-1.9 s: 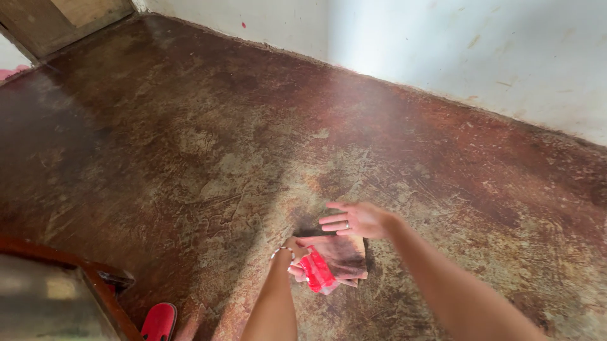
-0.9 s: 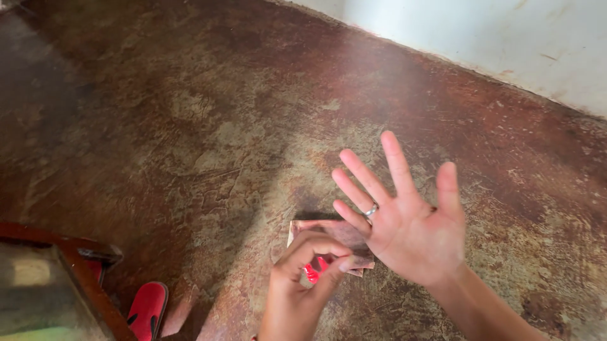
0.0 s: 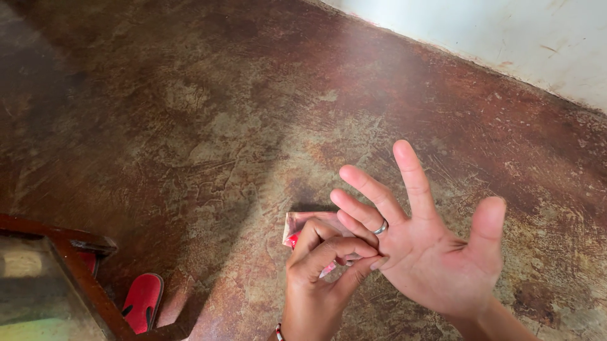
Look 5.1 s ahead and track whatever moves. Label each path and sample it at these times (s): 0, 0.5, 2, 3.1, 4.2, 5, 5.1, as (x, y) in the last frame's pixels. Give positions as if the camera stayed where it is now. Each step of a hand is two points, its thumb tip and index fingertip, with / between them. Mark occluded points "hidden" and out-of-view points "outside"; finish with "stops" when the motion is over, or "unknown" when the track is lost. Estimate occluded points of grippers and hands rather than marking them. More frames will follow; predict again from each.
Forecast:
left hand: (381, 263)/(371, 246) (371, 255)/(361, 246) (375, 277)/(354, 259) (360, 249)/(355, 244) (358, 250)/(355, 233) (345, 258)/(361, 227) (342, 264)/(366, 231)
right hand: (503, 196)/(399, 145) (509, 209)/(395, 147) (519, 200)/(409, 135) (460, 296)/(424, 163) (475, 167)/(398, 122) (450, 149)/(365, 138) (443, 154)/(361, 142)

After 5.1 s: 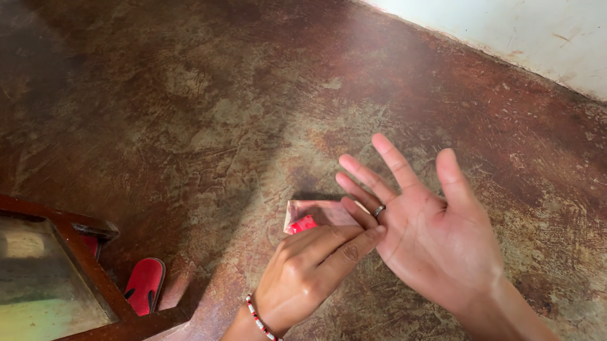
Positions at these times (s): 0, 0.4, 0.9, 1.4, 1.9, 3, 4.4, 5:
left hand: (349, 261)/(375, 229) (352, 262)/(381, 230) (362, 266)/(376, 245) (370, 254)/(374, 237) (365, 245)/(370, 226) (380, 244)/(377, 236) (386, 275)/(372, 246) (385, 261)/(381, 247)
right hand: (458, 152)/(374, 138) (431, 156)/(363, 155) (416, 164)/(352, 167) (419, 162)/(346, 162) (456, 159)/(366, 144) (499, 278)/(461, 158) (533, 212)/(433, 140) (529, 211)/(426, 135)

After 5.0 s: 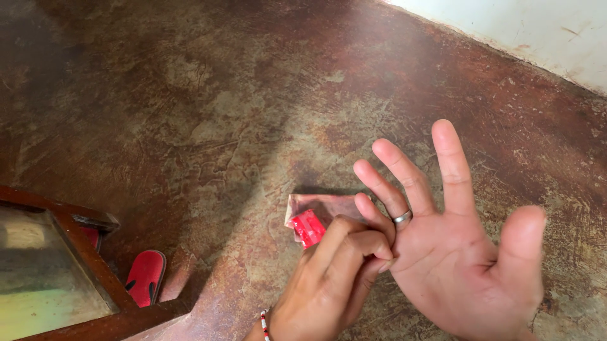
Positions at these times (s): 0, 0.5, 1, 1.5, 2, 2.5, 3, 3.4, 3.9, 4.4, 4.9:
left hand: (389, 260)/(385, 246) (392, 274)/(394, 271) (351, 233)/(355, 233) (344, 221)/(362, 227) (333, 221)/(348, 230) (369, 241)/(375, 238) (363, 235)/(377, 226) (365, 235)/(378, 223) (375, 246)/(375, 235) (379, 244)/(380, 227) (375, 240)/(379, 222)
right hand: (547, 214)/(436, 128) (527, 177)/(405, 144) (534, 166)/(412, 128) (534, 176)/(418, 123) (530, 171)/(425, 122) (553, 193)/(449, 119) (525, 172)/(433, 116) (511, 164)/(420, 119) (501, 181)/(428, 120) (490, 206)/(452, 127) (464, 232)/(454, 137)

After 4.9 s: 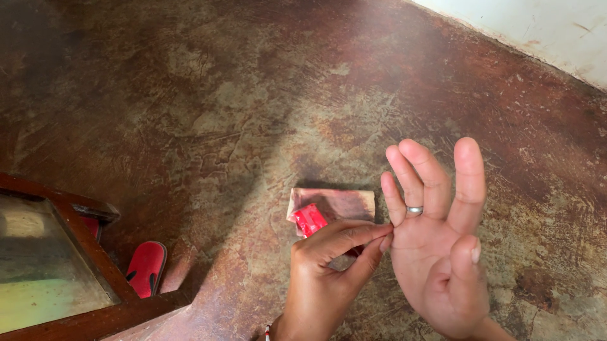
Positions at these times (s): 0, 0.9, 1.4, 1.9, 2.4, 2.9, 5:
left hand: (381, 243)/(386, 225) (385, 250)/(381, 235) (384, 250)/(380, 236) (357, 233)/(373, 225) (348, 227)/(374, 217) (349, 233)/(368, 219) (296, 307)/(287, 301)
right hand: (479, 240)/(467, 142) (525, 216)/(454, 132) (523, 191)/(424, 141) (506, 181)/(424, 135) (440, 177)/(393, 164) (427, 165)/(378, 165) (394, 193)/(391, 210)

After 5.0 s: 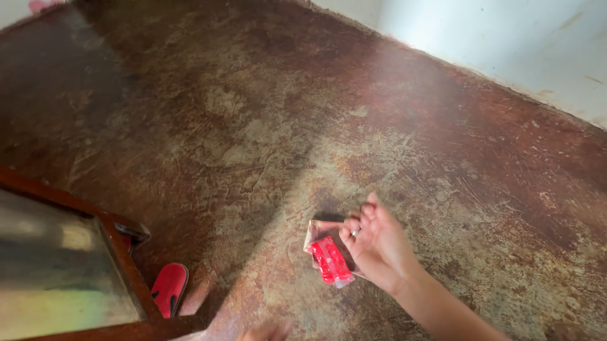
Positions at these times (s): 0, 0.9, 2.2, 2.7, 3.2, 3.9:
red plastic packet: (332, 261) (332, 261) (332, 261) (323, 239) (312, 225) (311, 216)
left hand: (290, 310)/(284, 304) (340, 226)/(340, 225) (310, 227)/(306, 227) (332, 242)/(327, 221) (314, 224)/(308, 216) (309, 216)/(309, 215)
right hand: (370, 198)/(366, 212) (353, 196)/(339, 203) (355, 237)/(353, 225) (344, 241)/(344, 238) (330, 233)/(337, 241) (334, 220)/(332, 225)

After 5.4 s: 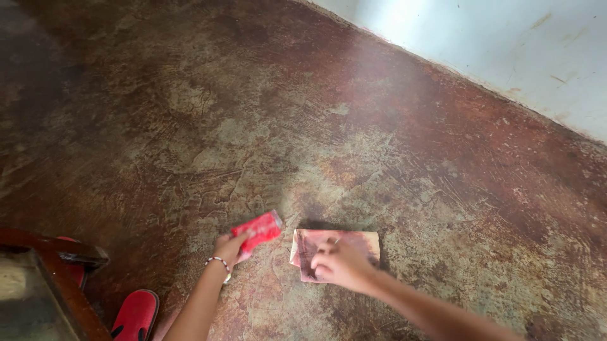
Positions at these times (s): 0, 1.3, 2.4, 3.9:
stained pink cloth: (335, 252) (335, 262) (307, 207) (281, 218)
left hand: (248, 232)/(246, 234) (301, 261)/(295, 249) (277, 210)/(291, 194) (320, 208)/(304, 183)
right hand: (318, 267)/(317, 266) (321, 243)/(325, 238) (374, 176)/(373, 173) (323, 196)/(306, 170)

